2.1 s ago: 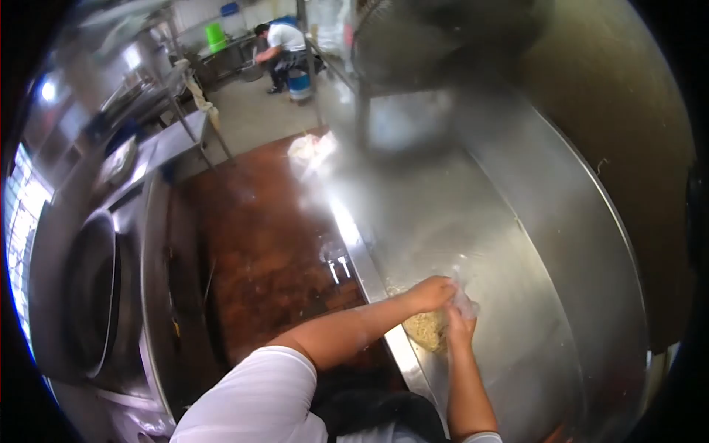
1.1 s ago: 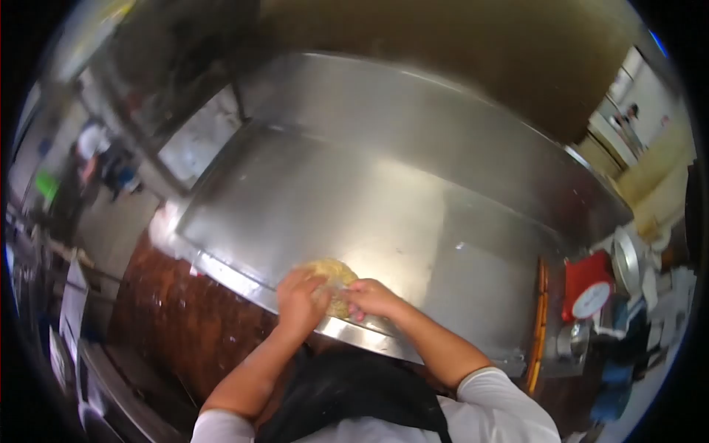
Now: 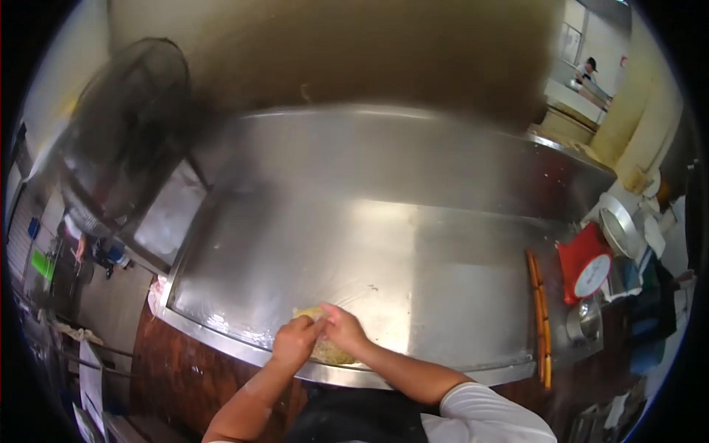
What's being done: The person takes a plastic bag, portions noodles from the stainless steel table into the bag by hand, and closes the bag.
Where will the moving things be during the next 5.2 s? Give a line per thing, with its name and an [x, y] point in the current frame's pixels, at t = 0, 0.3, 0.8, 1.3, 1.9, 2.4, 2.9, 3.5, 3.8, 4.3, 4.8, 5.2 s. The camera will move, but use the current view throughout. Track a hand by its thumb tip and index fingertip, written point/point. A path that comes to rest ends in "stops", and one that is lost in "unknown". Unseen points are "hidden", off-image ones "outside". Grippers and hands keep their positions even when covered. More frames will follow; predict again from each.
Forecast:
clear bag of yellow noodles: [325, 338] [317, 338] [326, 336] [324, 339] [337, 349] outside outside hidden hidden hidden hidden hidden
left hand: [317, 331]/[320, 323] [316, 332]/[311, 328] [322, 325]/[316, 317] [330, 330]/[321, 323] [310, 339]/[318, 348] outside unknown
right hand: [323, 321]/[322, 303] [320, 333]/[317, 310] [330, 321]/[327, 319] [334, 325]/[338, 328] [328, 316]/[326, 312] outside/[283, 442] outside outside unknown

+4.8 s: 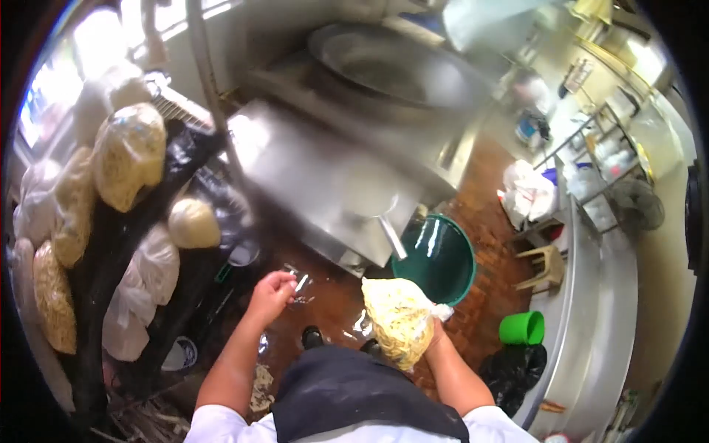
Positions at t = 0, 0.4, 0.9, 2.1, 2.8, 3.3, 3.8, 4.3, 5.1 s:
clear bag of yellow noodles: [400, 320] [447, 249] [445, 145] [430, 144] stops
left hand: [291, 281]/[292, 278] [311, 300]/[305, 293] [353, 249]/[342, 247] [363, 168]/[366, 172] [364, 170]/[363, 173] [346, 182]/[351, 182] [442, 39]/[405, 13] [486, 10]/[478, 8] [413, 21]/[415, 33]
right hand: [424, 293]/[389, 290] [478, 234]/[449, 227] [463, 133]/[446, 132] [356, 178]/[353, 185] [362, 176]/[357, 179] [379, 177]/[376, 174] [486, 67]/[487, 63] [498, 12]/[499, 1] [573, 20]/[555, 5]

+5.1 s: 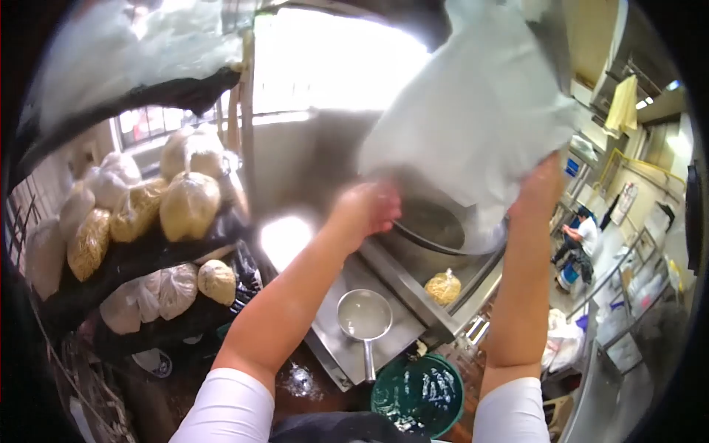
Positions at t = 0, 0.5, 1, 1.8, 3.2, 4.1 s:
white plastic carrier bag: [476, 138] [326, 340] [291, 342] [279, 352] [277, 353] [240, 388]
left hand: [380, 180]/[389, 188] [289, 274]/[333, 292] [249, 318]/[293, 313] [254, 326]/[279, 328] [221, 346]/[226, 345] [195, 389]/[204, 389]
right hand: [534, 147]/[522, 136] [377, 364]/[395, 360] [266, 332]/[275, 303] [265, 343]/[278, 332] [329, 332]/[322, 339] [286, 391]/[291, 385]

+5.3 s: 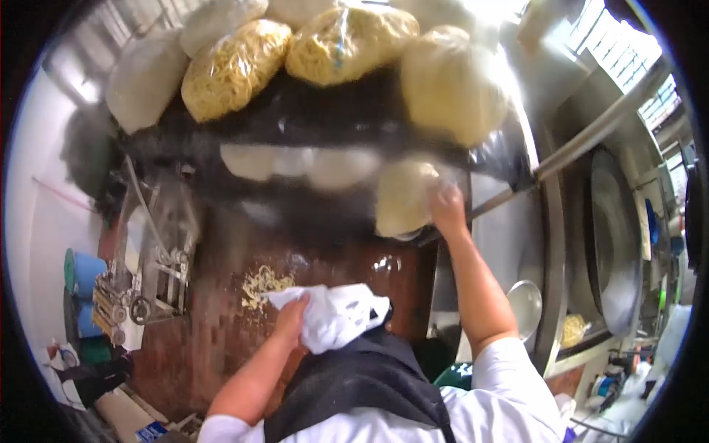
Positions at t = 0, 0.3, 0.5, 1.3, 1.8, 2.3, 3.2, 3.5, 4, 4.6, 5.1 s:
clear bag of yellow noodles: [573, 330] [573, 330] [573, 330] [573, 330] [565, 329] [586, 337] [368, 354] [348, 353] [322, 351] hidden hidden
white plastic carrier bag: [338, 315] [342, 316] [353, 324] [395, 353] [422, 350] [436, 353] [383, 377] [328, 369] [334, 358] [372, 388] [485, 352]
small round bag of pale noodles: [405, 199] [393, 294] [367, 319] [392, 347] [413, 338] [428, 346] hidden hidden [365, 367] hidden hidden
left hand: [307, 293]/[313, 296] [328, 279]/[350, 284] [332, 306]/[360, 304] [374, 325]/[376, 333] [379, 330]/[385, 337] [405, 329]/[404, 337] [362, 350]/[378, 358] [333, 349]/[341, 352] [289, 372]/[306, 372] [373, 392]/[381, 374] [555, 290]/[539, 299]
right hand: [427, 177]/[428, 187] [442, 262]/[415, 265] [404, 300]/[391, 310] [578, 333]/[581, 336] [579, 326]/[572, 336] [601, 343]/[592, 347] [369, 365]/[372, 353] [392, 376]/[412, 359] [393, 352]/[398, 344] [368, 401]/[364, 399] [523, 412]/[525, 404]

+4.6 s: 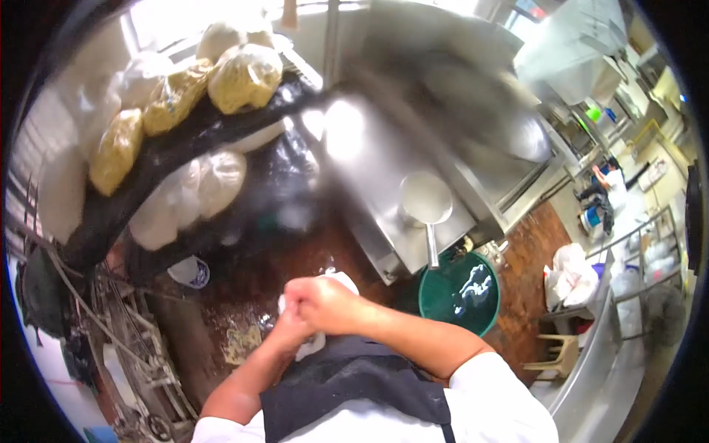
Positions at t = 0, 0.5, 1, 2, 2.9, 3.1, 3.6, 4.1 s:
white plastic carrier bag: [321, 310] [372, 212] [393, 147] [405, 144] [416, 149] stops
left hand: [325, 313]/[321, 297] [367, 127]/[365, 143] [394, 117]/[391, 118] [380, 157]/[381, 143] [358, 354]/[349, 349] [369, 338]/[358, 336] [386, 332]/[378, 326] [464, 358]/[457, 346]
right hand: [306, 304]/[302, 305] [481, 244]/[477, 238] [477, 296]/[477, 295] [460, 370]/[460, 368] [432, 384]/[431, 387] [441, 377]/[438, 389] [465, 384]/[460, 392] [507, 365]/[506, 371]

